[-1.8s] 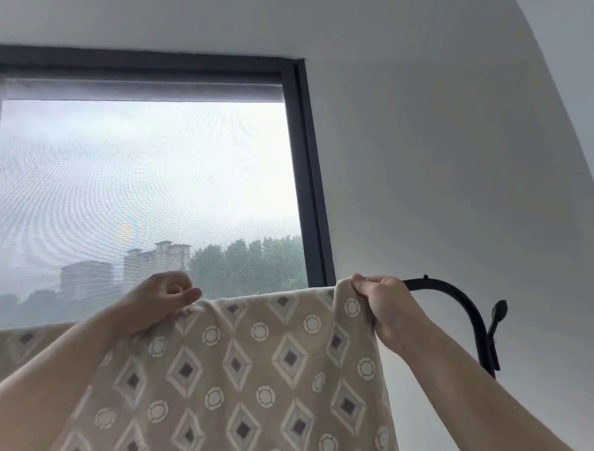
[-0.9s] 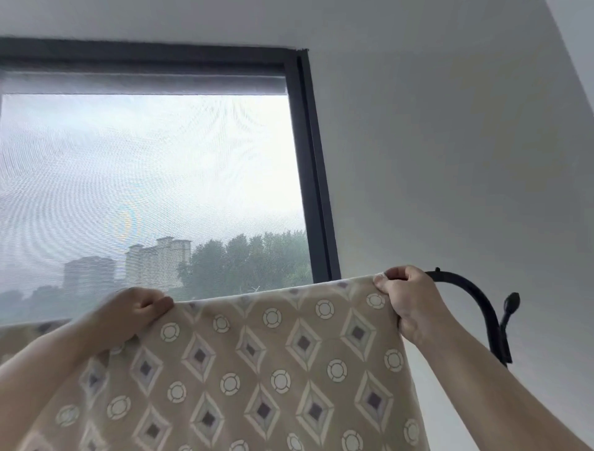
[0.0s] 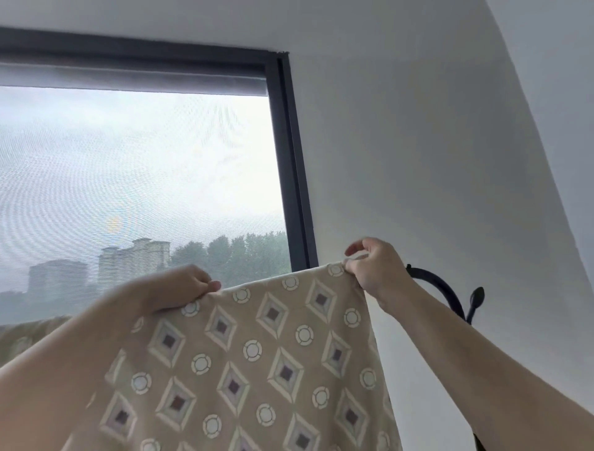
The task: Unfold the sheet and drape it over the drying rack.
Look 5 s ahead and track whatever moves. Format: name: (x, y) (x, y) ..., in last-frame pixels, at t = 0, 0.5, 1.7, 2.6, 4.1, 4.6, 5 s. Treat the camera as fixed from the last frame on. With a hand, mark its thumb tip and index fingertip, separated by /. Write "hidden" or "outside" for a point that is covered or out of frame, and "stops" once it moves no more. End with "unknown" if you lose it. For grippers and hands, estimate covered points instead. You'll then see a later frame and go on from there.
beige diamond-patterned sheet: (241, 367) (232, 367) (124, 399) outside outside outside outside
left hand: (223, 285)/(206, 303) (208, 304)/(200, 308) (94, 309)/(75, 326) outside outside outside outside
right hand: (343, 261)/(344, 256) (347, 278)/(332, 287) (140, 314)/(182, 317) outside outside outside outside

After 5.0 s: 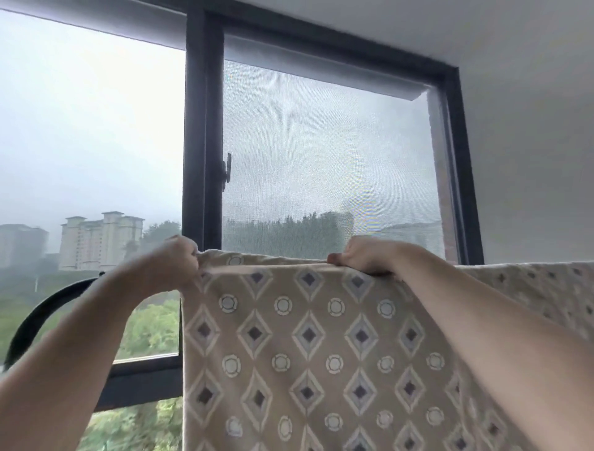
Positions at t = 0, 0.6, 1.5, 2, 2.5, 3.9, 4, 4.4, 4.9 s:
beige diamond-patterned sheet: (362, 358) (367, 355) (368, 351) (368, 329) (401, 327) (358, 325) (353, 322) (355, 326) (386, 370)
left hand: (186, 261)/(187, 272) (242, 265)/(206, 288) (272, 274)/(255, 284) (337, 280)/(313, 278) (342, 275)/(330, 282) (319, 281)/(317, 285) (317, 283)/(314, 285) (316, 288)/(307, 268) (352, 388)/(332, 367)
right hand: (325, 256)/(346, 273) (322, 256)/(345, 278) (373, 267)/(373, 277) (393, 273)/(401, 279) (387, 272)/(382, 272) (368, 279)/(356, 277) (368, 280)/(356, 278) (371, 295)/(362, 272) (409, 398)/(394, 383)

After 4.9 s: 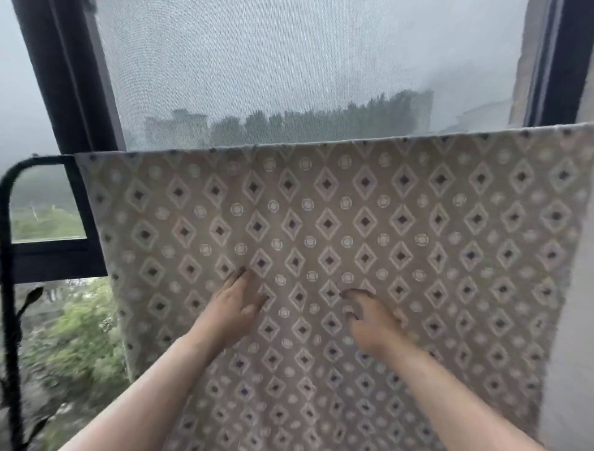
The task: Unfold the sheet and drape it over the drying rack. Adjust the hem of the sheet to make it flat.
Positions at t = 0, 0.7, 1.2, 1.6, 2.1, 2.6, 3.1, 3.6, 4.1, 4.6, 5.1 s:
beige diamond-patterned sheet: (325, 274) (330, 303) (368, 354) (357, 389) (354, 398) (354, 402) (359, 425) (365, 435) (364, 435) (366, 423) (366, 420)
left hand: (263, 291)/(251, 265) (318, 436)/(316, 422) outside outside outside outside outside outside outside outside outside
right hand: (348, 309)/(338, 289) outside/(462, 450) outside outside outside outside outside outside outside outside outside

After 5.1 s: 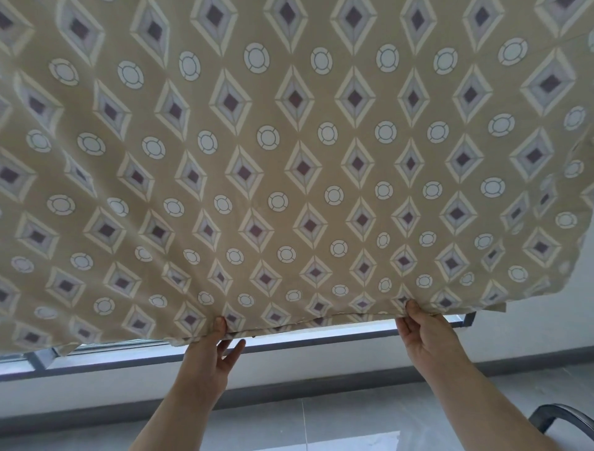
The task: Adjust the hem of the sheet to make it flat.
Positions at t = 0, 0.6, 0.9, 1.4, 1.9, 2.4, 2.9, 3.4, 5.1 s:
beige diamond-patterned sheet: (288, 166) (280, 180) (261, 185) (180, 136) (54, 58) outside hidden hidden outside
left hand: (226, 318)/(226, 311) (213, 281)/(220, 286) (217, 310)/(222, 296) outside/(38, 334) outside unknown
right hand: (403, 301)/(407, 289) (371, 271)/(356, 274) (353, 284)/(326, 299) unknown

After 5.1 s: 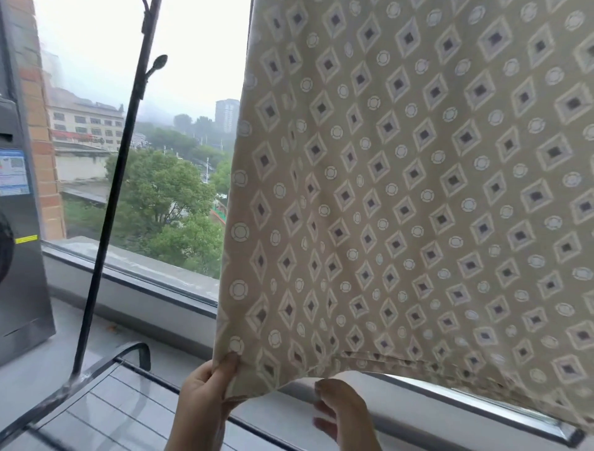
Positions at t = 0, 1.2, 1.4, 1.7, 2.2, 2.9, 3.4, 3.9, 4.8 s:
beige diamond-patterned sheet: (408, 195) (370, 224) (368, 227) (375, 224) (373, 234) (370, 239) (364, 239) (408, 255) (477, 256)
left hand: (239, 356)/(249, 366) (223, 360)/(223, 371) (211, 359)/(223, 370) (231, 374)/(221, 384) (195, 353)/(187, 355) (194, 357)/(201, 352) (162, 338)/(168, 342) (262, 349)/(265, 331) (445, 425)/(427, 387)
right hand: (309, 388)/(308, 386) (295, 342)/(286, 332) (312, 348)/(308, 340) (336, 343)/(324, 337) (339, 377)/(342, 372) (341, 366)/(336, 370) (376, 382)/(365, 357) (422, 393)/(416, 377) (527, 438)/(502, 409)

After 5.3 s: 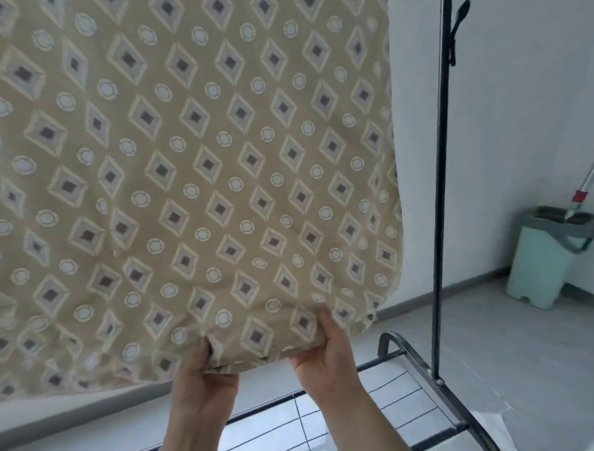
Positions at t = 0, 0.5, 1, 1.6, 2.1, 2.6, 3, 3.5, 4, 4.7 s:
beige diamond-patterned sheet: (200, 186) (249, 188) (270, 189) (236, 193) (219, 203) (209, 198) (205, 209) (171, 187) (201, 203) (204, 212)
left hand: (216, 341)/(217, 320) (272, 327)/(270, 309) (276, 315)/(265, 295) (281, 336)/(276, 321) (237, 344)/(224, 341) (204, 354)/(198, 330) (188, 337)/(178, 327) (151, 307)/(162, 302) (171, 303)/(176, 300) (181, 308)/(184, 310)
right hand: (311, 311)/(298, 299) (355, 304)/(354, 296) (393, 296)/(383, 288) (377, 323)/(371, 316) (334, 336)/(333, 309) (319, 327)/(319, 303) (284, 319)/(282, 316) (267, 303)/(262, 300) (288, 291)/(283, 287) (281, 291)/(278, 291)

